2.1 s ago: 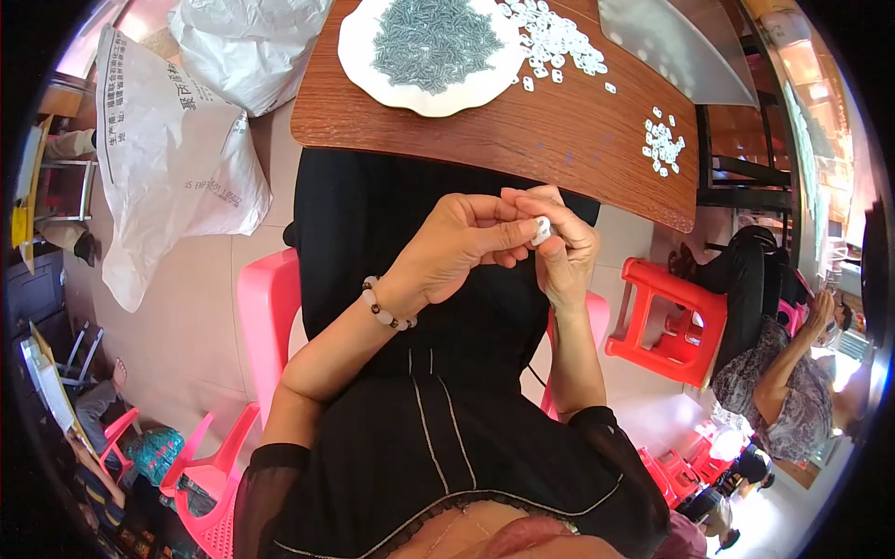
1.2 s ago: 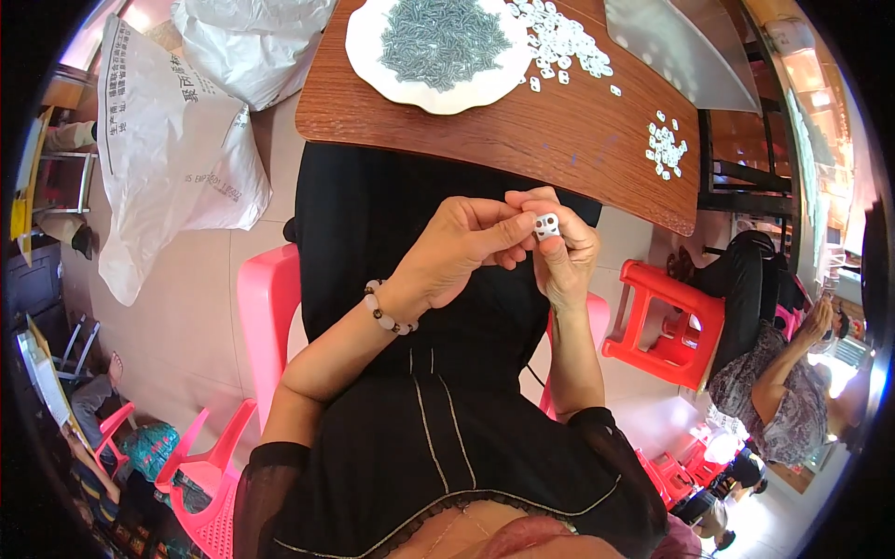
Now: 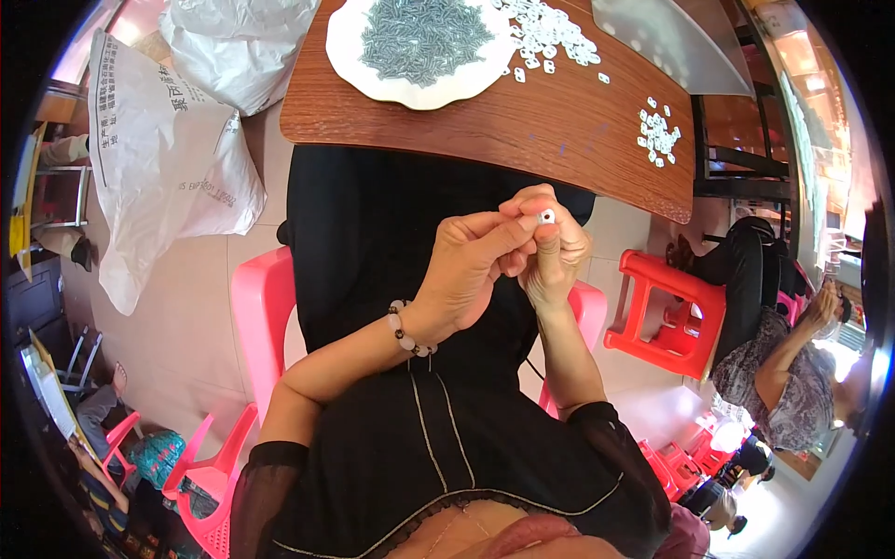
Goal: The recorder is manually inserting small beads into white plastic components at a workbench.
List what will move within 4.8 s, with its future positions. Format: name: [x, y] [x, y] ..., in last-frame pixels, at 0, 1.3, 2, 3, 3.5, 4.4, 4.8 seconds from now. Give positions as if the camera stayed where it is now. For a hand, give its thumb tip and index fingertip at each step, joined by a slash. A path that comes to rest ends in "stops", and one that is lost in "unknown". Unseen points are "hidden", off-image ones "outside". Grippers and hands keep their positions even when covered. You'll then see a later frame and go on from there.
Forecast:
small white plastic component: [547, 217] [555, 188] [642, 90] hidden hidden hidden hidden
left hand: [523, 221]/[538, 228] [501, 198]/[517, 203] unknown
right hand: [550, 231]/[516, 204] [554, 195]/[545, 168] [637, 91]/[639, 89] [511, 235]/[509, 228] [536, 154]/[545, 126] [547, 155]/[563, 130] [553, 211]/[564, 181]

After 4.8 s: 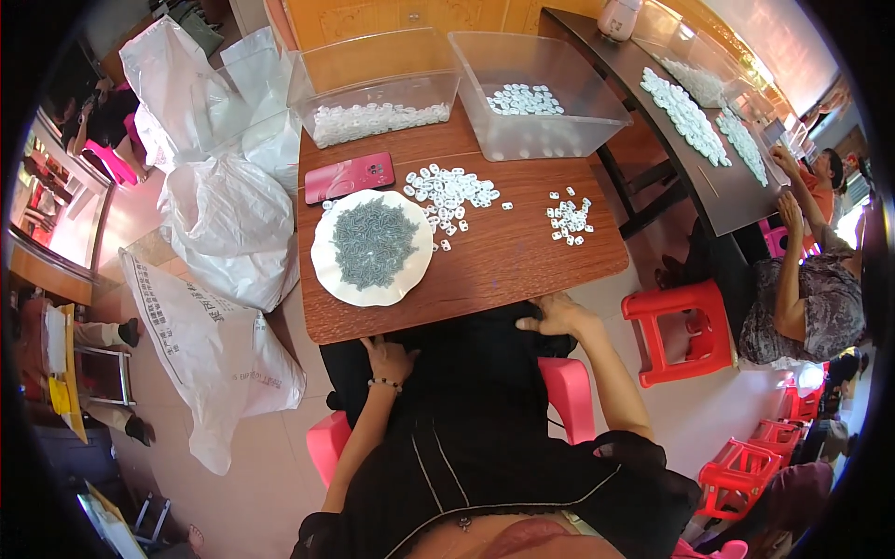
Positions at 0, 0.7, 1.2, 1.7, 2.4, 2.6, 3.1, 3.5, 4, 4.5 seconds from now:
small white plastic component: [506, 205] [509, 207] [506, 209] [521, 238] [507, 265] [505, 272] [487, 264] [479, 271] [468, 279] [457, 288]
left hand: [417, 353]/[395, 346] [413, 362]/[404, 350] [396, 303]/[394, 296] [374, 257]/[370, 248] [392, 252]/[386, 251] [396, 253]/[389, 253] [377, 238]/[377, 242] [425, 261]/[427, 271] [429, 281]/[441, 288] [435, 282]/[444, 287]
right hand: [521, 317]/[522, 289] [514, 207]/[514, 197] [510, 209]/[514, 204] [523, 237]/[521, 232] [506, 268]/[506, 260] [502, 270]/[501, 264] [487, 264]/[482, 259] [437, 264]/[436, 255] [448, 287]/[450, 280] [461, 296]/[457, 282]

